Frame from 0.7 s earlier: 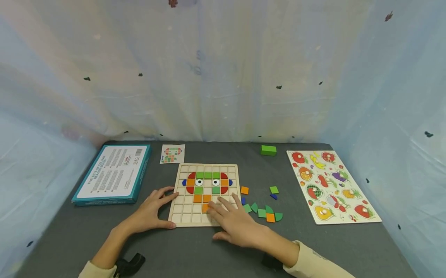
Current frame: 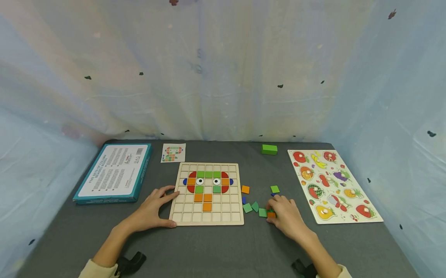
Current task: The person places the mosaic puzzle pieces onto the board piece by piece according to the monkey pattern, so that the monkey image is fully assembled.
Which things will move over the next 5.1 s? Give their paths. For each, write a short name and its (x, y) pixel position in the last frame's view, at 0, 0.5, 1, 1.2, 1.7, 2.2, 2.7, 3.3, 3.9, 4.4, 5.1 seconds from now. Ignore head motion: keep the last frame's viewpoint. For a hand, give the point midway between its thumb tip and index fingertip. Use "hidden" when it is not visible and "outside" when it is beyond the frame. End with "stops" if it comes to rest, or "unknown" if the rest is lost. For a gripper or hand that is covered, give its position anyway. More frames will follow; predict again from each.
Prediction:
orange square tile: (271, 215) (271, 214) (224, 212) (206, 213) (205, 217) stops
green square tile: (263, 212) (263, 212) (263, 212) (263, 212) (263, 212) (263, 212) (263, 212) (260, 214) (199, 203) (197, 206) (197, 207)
right hand: (263, 219) (266, 220) (221, 211) (203, 213) (201, 224) (200, 239) (211, 233) (257, 216) (198, 202) (195, 207) (194, 225)

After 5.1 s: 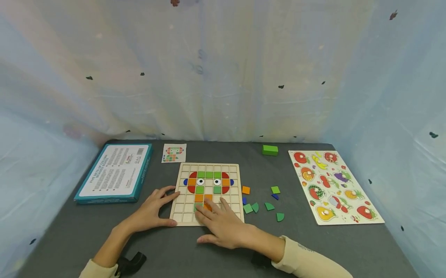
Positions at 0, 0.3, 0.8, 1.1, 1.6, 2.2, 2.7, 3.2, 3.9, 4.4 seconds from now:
green square tile: (247, 208) (247, 208) (247, 208) (245, 204) (198, 212) (197, 217) stops
light green square tile: (275, 189) (275, 189) (275, 189) (275, 189) (275, 189) (275, 189) (275, 189) (275, 189) (247, 182) (188, 205)
right hand: (194, 226) (231, 213) (244, 210) (240, 207) (194, 211) (191, 216) (189, 236) (233, 194) (243, 183) (183, 205)

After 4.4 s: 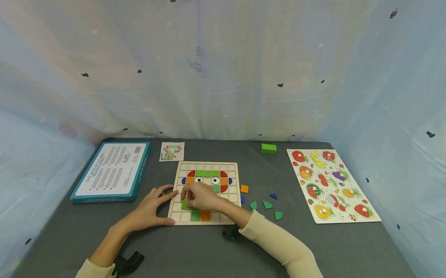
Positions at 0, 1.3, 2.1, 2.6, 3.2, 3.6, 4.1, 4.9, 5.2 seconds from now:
green quarter-circle tile: (268, 205) (268, 205) (268, 205) (267, 205) (267, 205) (265, 204) (231, 206) (214, 206) (214, 206)
right hand: (181, 205) (178, 223) (221, 209) (250, 207) (264, 208) (260, 208) (227, 207) (210, 205) (212, 203)

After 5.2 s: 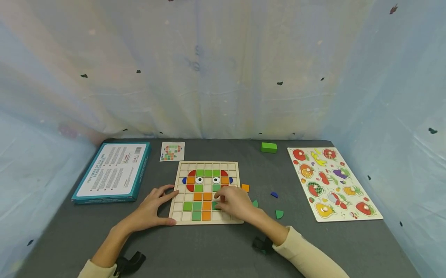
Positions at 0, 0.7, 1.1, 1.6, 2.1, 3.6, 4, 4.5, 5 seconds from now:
green quarter-circle tile: (255, 203) (255, 204) (238, 195) (208, 184) (188, 195) stops
green quarter-circle tile: (279, 214) (279, 214) (279, 214) (279, 214) (279, 214) (279, 214) (279, 214) (281, 215) (245, 231)
right hand: (213, 203) (252, 207) (235, 195) (202, 187) (183, 195) (215, 219) (226, 218) (275, 221) (241, 237)

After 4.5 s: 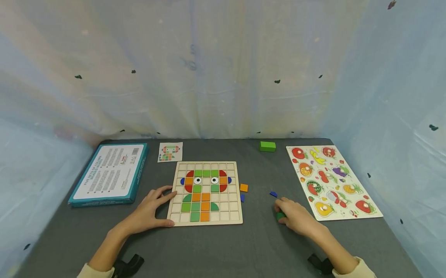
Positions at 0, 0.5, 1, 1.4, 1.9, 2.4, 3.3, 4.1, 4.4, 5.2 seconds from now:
green quarter-circle tile: (280, 215) (243, 231) (230, 222) (250, 228) (250, 228) hidden hidden (238, 237) (228, 237) (176, 214)
orange square tile: (244, 188) (244, 188) (244, 188) (244, 188) (234, 178) (182, 216) stops
right hand: (274, 221) (239, 238) (227, 227) (246, 202) (226, 183) (177, 215) (240, 232) (233, 242) (222, 243) (171, 213)

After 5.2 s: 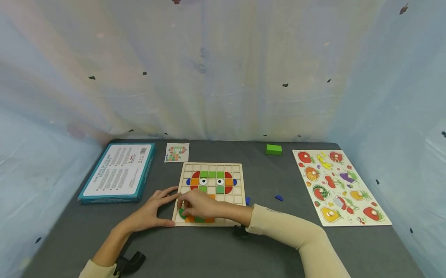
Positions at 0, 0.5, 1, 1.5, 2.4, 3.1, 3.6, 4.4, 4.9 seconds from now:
blue semicircle tile: (279, 198) (279, 198) (279, 198) (279, 198) (279, 198) hidden hidden (183, 208) (182, 208)
right hand: (177, 213) (179, 225) (178, 240) (180, 239) (234, 203) (266, 194) (221, 187) (179, 205) (178, 222)

